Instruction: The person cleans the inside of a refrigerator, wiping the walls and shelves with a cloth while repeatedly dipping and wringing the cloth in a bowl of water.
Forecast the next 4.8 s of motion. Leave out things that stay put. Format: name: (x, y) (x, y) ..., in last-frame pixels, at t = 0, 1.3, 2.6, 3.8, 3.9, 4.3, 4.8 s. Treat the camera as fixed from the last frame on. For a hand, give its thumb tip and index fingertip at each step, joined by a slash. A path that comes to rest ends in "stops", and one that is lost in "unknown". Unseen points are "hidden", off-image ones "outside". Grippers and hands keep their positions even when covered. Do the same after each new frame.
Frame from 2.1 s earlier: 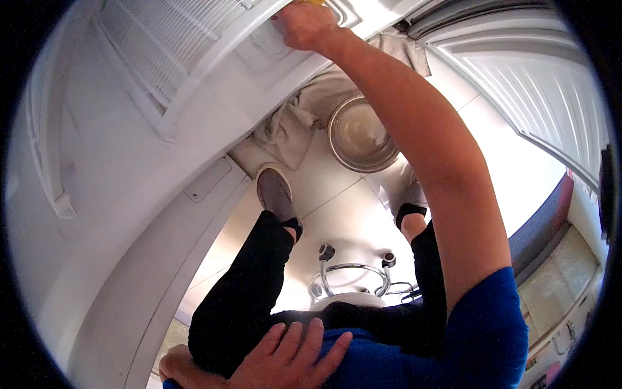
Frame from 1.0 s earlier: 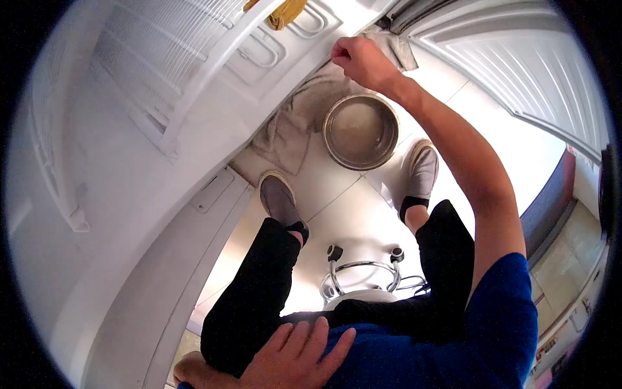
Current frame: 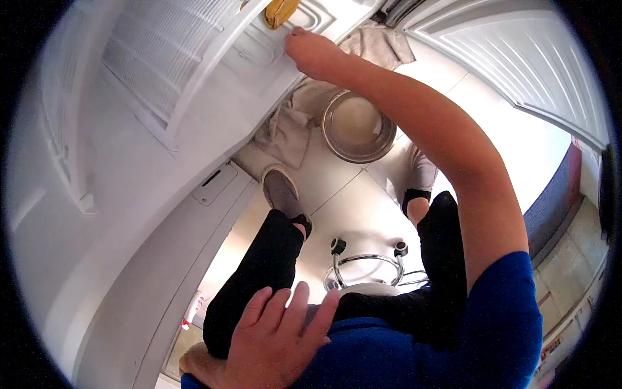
yellow cloth: (280, 11) (280, 11) (280, 11) (280, 11) (280, 11) (291, 7) (298, 28)
left hand: (319, 336)/(332, 293) (274, 45)/(267, 45) (301, 58)/(305, 46) (275, 37)/(271, 26) outside (284, 22)/outside (316, 63)/(315, 36)
right hand: (303, 53)/(297, 47) (376, 155)/(370, 152) stops

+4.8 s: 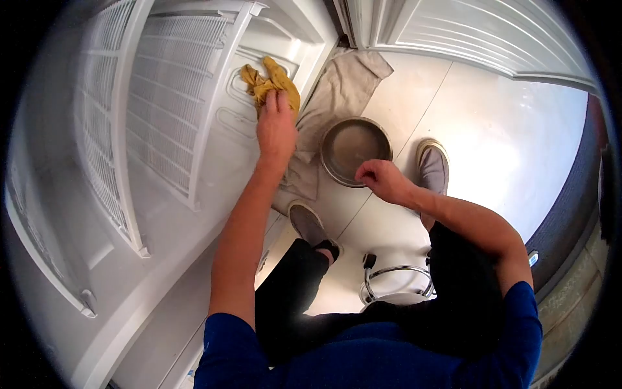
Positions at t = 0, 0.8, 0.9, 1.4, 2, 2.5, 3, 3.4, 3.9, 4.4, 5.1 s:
yellow cloth: (272, 85) (268, 99) (267, 100) (269, 98) (271, 107) (267, 98) (270, 68) (270, 82) (263, 107) (260, 113) (258, 113)
left hand: (291, 114)/(282, 91) (282, 134)/(279, 106) (283, 129)/(284, 102) (289, 123)/(278, 100) (275, 104)/(263, 88) (264, 114)/(260, 105) (269, 97)/(272, 76) (258, 109)/(256, 85) (258, 146)/(261, 125) (254, 150)/(254, 142) (245, 136)/(230, 118)

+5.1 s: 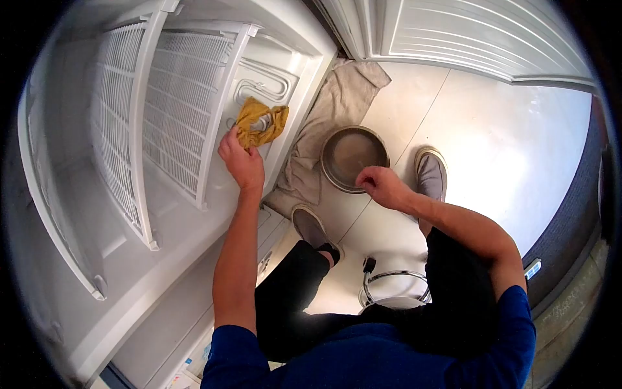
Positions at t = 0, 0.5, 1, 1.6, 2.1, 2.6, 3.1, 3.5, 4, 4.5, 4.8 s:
yellow cloth: (260, 123) (259, 121) (262, 116) (248, 105) (264, 105) (259, 111) (269, 102) (275, 107) (267, 131) (293, 203) (292, 240)
left hand: (249, 144)/(235, 128) (252, 142)/(242, 135) (254, 138)/(247, 122) (247, 125)/(235, 114) (279, 131)/(272, 107) (257, 117)/(250, 103) (271, 119)/(272, 105) (272, 131)/(279, 112) (257, 139)/(252, 118) (271, 212)/(256, 171) (291, 213)/(282, 183)
right hand: (365, 185)/(361, 184) (363, 187)/(359, 185) (364, 187)/(361, 186) (365, 187)/(361, 186) (364, 187)/(361, 186) (364, 187)/(361, 186) (363, 187)/(360, 186) (365, 188)/(362, 187) (351, 173)/(348, 171) (326, 188)/(317, 165) (262, 259)/(280, 223)

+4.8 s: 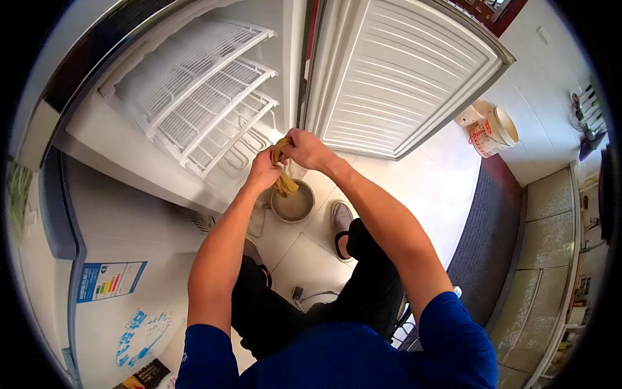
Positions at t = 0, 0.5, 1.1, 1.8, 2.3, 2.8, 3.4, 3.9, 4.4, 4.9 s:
yellow cloth: (283, 167) (286, 121) (269, 154) (274, 164) (274, 165) (285, 184) (287, 201) (295, 194) (288, 196) (286, 196)
left hand: (282, 162)/(283, 148) (271, 158)/(270, 153) (266, 150)/(275, 143) (261, 152)/(276, 148) (260, 146)/(267, 144) (285, 160)/(281, 169) (278, 188)/(279, 197) (290, 192)/(299, 182) (283, 193)/(281, 193) (287, 204)/(282, 203)
right hand: (284, 148)/(291, 143) (297, 118)/(296, 118) (276, 152)/(268, 154) (282, 158)/(277, 156) (281, 144)/(265, 158) (285, 196)/(284, 191) (291, 202)/(290, 193) (294, 205)/(293, 202) (291, 202)/(289, 197) (291, 198)/(291, 193)

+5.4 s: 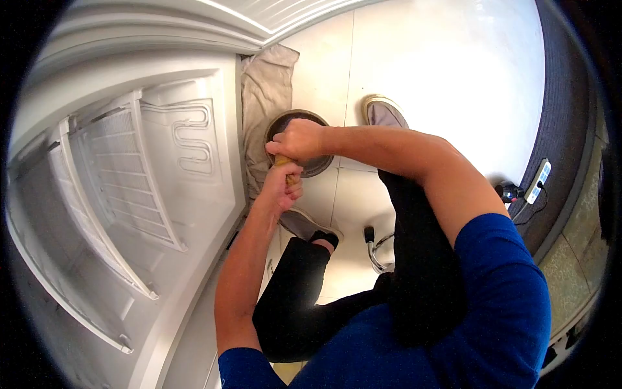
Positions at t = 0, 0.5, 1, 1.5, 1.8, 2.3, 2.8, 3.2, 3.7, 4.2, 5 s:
yellow cloth: (283, 163) (284, 169) (263, 151) (239, 154) (236, 168) (247, 179) (190, 155) (191, 156) (197, 160) (151, 136) (165, 170)
left hand: (299, 168)/(290, 171) (298, 169)/(292, 174) (256, 152)/(269, 153) (230, 160)/(236, 144) (226, 178)/(223, 157) (244, 180)/(250, 163) (195, 175)/(198, 175) (199, 177)/(181, 173) (211, 157)/(202, 148) (124, 172)/(122, 153) (159, 207)/(147, 191)
right hand: (284, 156)/(279, 148) (282, 158)/(280, 151) (280, 155)/(269, 139) (254, 174)/(239, 146) (234, 148)/(231, 147) (232, 152)/(237, 153) (184, 151)/(173, 142) (207, 136)/(201, 131) (285, 134)/(281, 132) (291, 126)/(285, 126) (292, 132)/(289, 130)

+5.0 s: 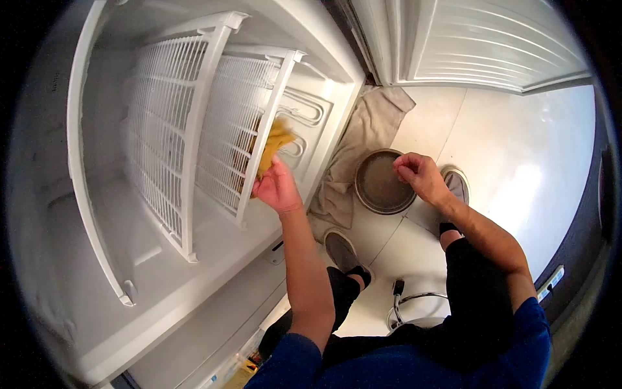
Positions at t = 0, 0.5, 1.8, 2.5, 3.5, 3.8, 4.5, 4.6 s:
yellow cloth: (271, 142) (310, 141) (204, 126) (196, 223) (124, 118) hidden hidden hidden
left hand: (245, 173)/(241, 151) (275, 148)/(287, 120) (173, 169)/(166, 146) (257, 219)/(233, 168) (327, 358)/(315, 334) (414, 310)/(414, 297) (383, 334)/(379, 316) (379, 334)/(373, 319)
right hand: (400, 169)/(397, 167) (397, 169)/(394, 166) (398, 177)/(397, 175) (223, 166)/(203, 185) (100, 82)/(88, 100) (83, 202)/(80, 216) (77, 133)/(70, 153) (72, 88)/(63, 109)

